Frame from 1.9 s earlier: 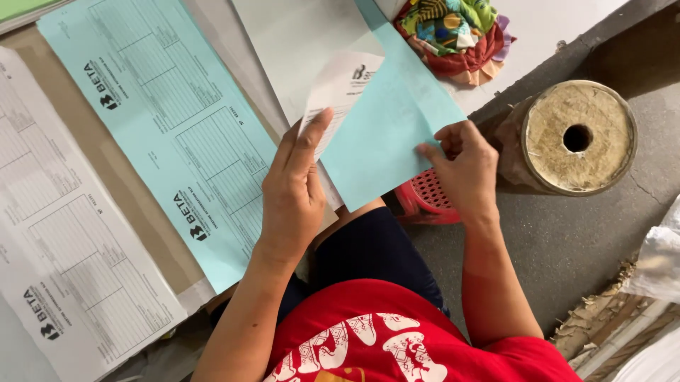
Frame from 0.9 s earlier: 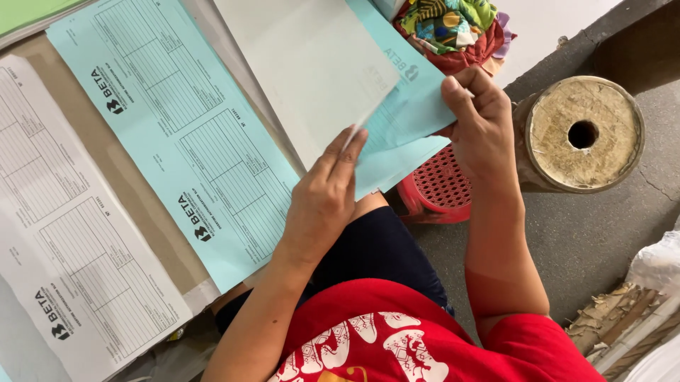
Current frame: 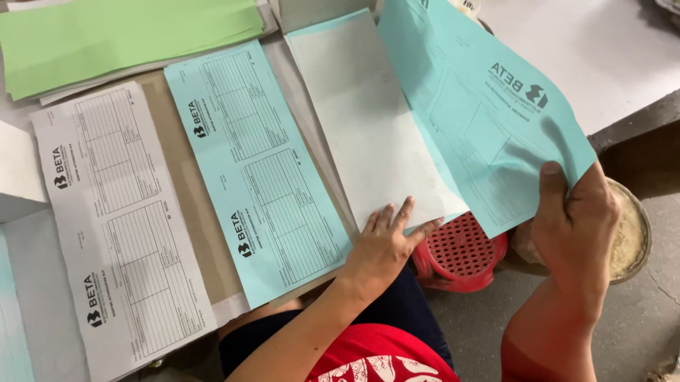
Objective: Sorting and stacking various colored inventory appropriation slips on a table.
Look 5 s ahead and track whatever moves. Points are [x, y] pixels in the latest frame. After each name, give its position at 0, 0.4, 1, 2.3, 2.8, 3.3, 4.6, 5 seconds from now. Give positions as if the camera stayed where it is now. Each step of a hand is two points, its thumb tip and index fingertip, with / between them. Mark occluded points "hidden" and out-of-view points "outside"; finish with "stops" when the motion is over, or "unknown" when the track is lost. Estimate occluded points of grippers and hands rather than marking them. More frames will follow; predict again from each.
blue slip: [478, 111] [500, 130] [348, 70] [378, 122] [376, 152] [354, 133] [236, 206] [146, 168]
white slip: [367, 127] [367, 127] [367, 127] [398, 219] [408, 199] [369, 169] [167, 202] [199, 141]
left hand: [403, 236]/[437, 220] [448, 236]/[444, 182] [247, 33]/[262, 61] [374, 215]/[404, 177] [350, 193]/[362, 175] [360, 214]/[342, 168] [84, 308]/outside [205, 214]/[213, 169]
right hand: [555, 160]/[557, 131] [562, 218]/[585, 163] [469, 188]/[486, 125] [455, 221]/[448, 232] [450, 180]/[437, 183] [403, 175]/[388, 177] [312, 228]/[311, 225] [377, 221]/[375, 211]

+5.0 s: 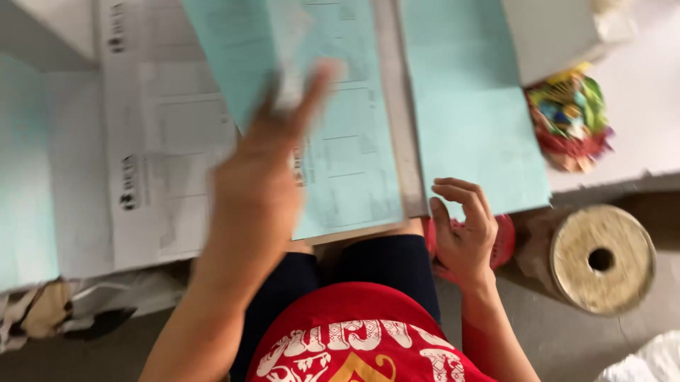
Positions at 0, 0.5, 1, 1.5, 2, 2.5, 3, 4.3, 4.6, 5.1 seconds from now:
stack of blue and white slips: [467, 106] [467, 106] [457, 75] [468, 83] [541, 129] [260, 163] [306, 168] [334, 152] [303, 153] [312, 179]
blue slip: [244, 58] [456, 88] [455, 70] [477, 78] hidden hidden hidden hidden hidden hidden
white slip: [289, 48] [511, 111] [505, 64] [529, 81] hidden hidden hidden hidden hidden hidden
left hand: [284, 136]/[325, 85] [478, 210]/[486, 189] [484, 197]/[512, 160] [515, 250]/[530, 202] [494, 246]/[500, 247] [100, 139]/[225, 106] [209, 176]/[189, 135] [136, 224]/[109, 203] [181, 176]/[145, 148] [220, 209]/[182, 166]
right hand: [437, 198]/[440, 187] [545, 207]/[527, 187] [548, 215]/[552, 178] [528, 195]/[526, 176] [651, 274]/[660, 248] [493, 196]/[487, 165] [413, 174]/[431, 157] [467, 180]/[494, 146] [397, 159]/[413, 129] [398, 198]/[399, 161]

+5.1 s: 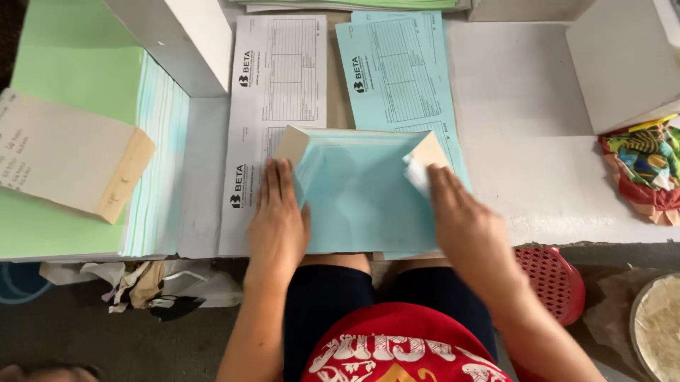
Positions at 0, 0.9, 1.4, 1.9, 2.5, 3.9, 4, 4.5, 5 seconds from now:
stack of blue and white slips: [367, 191] [398, 194] [407, 187] [374, 191] [384, 201] [352, 183] [373, 176] [381, 189] [385, 183]
left hand: [298, 198]/[277, 161] [252, 233]/[233, 203] [261, 234]/[208, 197] [268, 227]/[214, 187] [262, 225]/[237, 194] [250, 185]/[237, 184] [223, 195]/[224, 194] [225, 226]/[217, 210] [248, 215]/[239, 204]
right hand: [445, 198]/[446, 165] [545, 221]/[554, 174] [551, 226]/[615, 166] [502, 225]/[518, 167] [543, 236]/[570, 174] [466, 190]/[472, 170] [523, 189]/[519, 173] [535, 218]/[528, 191] [510, 204]/[522, 192]

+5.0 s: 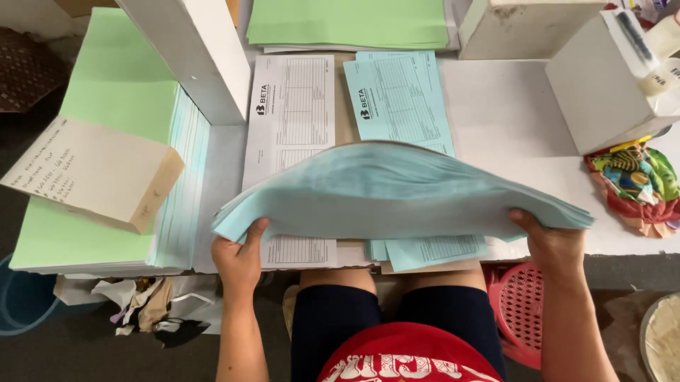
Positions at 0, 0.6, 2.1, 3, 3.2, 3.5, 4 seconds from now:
stack of blue and white slips: [393, 191] [405, 151] [398, 163] [473, 84] [504, 37] [523, 25] [514, 17]
left hand: [265, 217]/[257, 208] [394, 40]/[404, 35] [387, 81]/[370, 63] outside/[348, 23] [414, 63]/[372, 2] [439, 110]/[397, 52] [410, 120]/[365, 42]
right hand: [512, 213]/[523, 202] [512, 223]/[470, 233] [404, 99]/[434, 53] [488, 63]/[520, 48] [482, 105]/[527, 66] [467, 120]/[483, 98] [489, 127]/[502, 88]

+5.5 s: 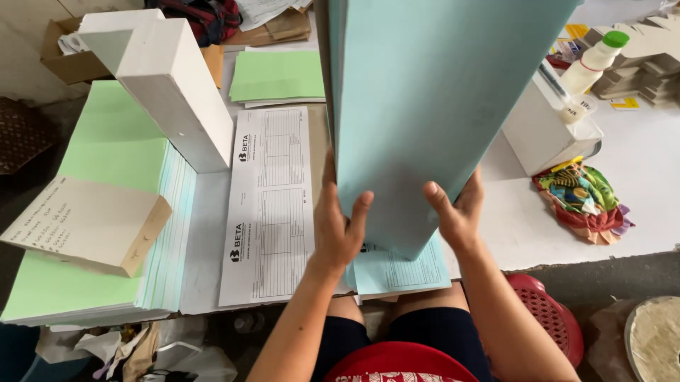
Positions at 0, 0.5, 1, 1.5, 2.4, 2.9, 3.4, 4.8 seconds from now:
stack of blue and white slips: [425, 111] [434, 109] [444, 106] [442, 107] [472, 169] [379, 222] [379, 227] [362, 239]
left hand: [365, 190]/[329, 145] [369, 200]/[331, 159] [354, 189]/[344, 162] [361, 190]/[343, 162] [346, 156]/[359, 136] [329, 198]/[341, 192] [305, 205]/[282, 185] [247, 263]/[226, 248]
right hand: [432, 178]/[445, 151] [440, 182]/[456, 154] [427, 191]/[420, 188] [434, 183]/[432, 187] [404, 233]/[393, 212] [478, 246]/[512, 232] [497, 233]/[489, 226] [488, 242]/[508, 228]

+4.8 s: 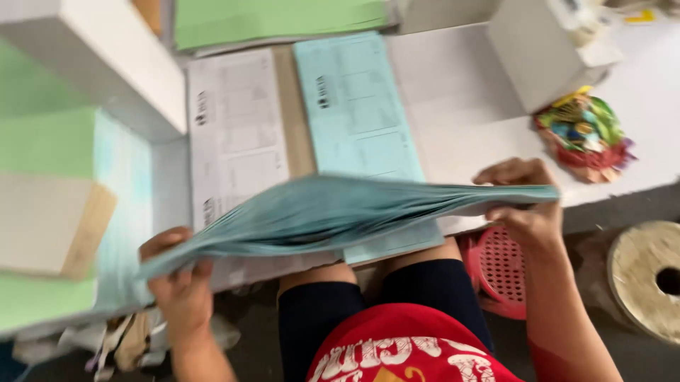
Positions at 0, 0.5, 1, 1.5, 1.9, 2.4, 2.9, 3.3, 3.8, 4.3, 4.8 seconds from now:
stack of blue and white slips: [345, 215] [337, 225] [324, 198] [363, 203] [329, 213] [335, 219] [328, 222] [342, 223] [343, 223] [332, 222] [308, 219]
left hand: [217, 252]/[190, 237] [219, 247]/[197, 230] [221, 220]/[189, 206] [244, 223]/[235, 202] [260, 221]/[234, 199] [263, 224]/[243, 206] [188, 269]/[184, 248] [204, 253]/[184, 233] [201, 244]/[180, 231] [201, 233]/[166, 222] [233, 220]/[214, 203]
right hand: [486, 208]/[507, 190] [467, 215]/[486, 200] [445, 177]/[459, 147] [447, 189]/[453, 164] [421, 214]/[414, 176] [419, 200]/[424, 169] [514, 203]/[509, 173] [475, 200]/[486, 184] [478, 202]/[494, 183] [460, 184]/[476, 157] [398, 216]/[386, 183]

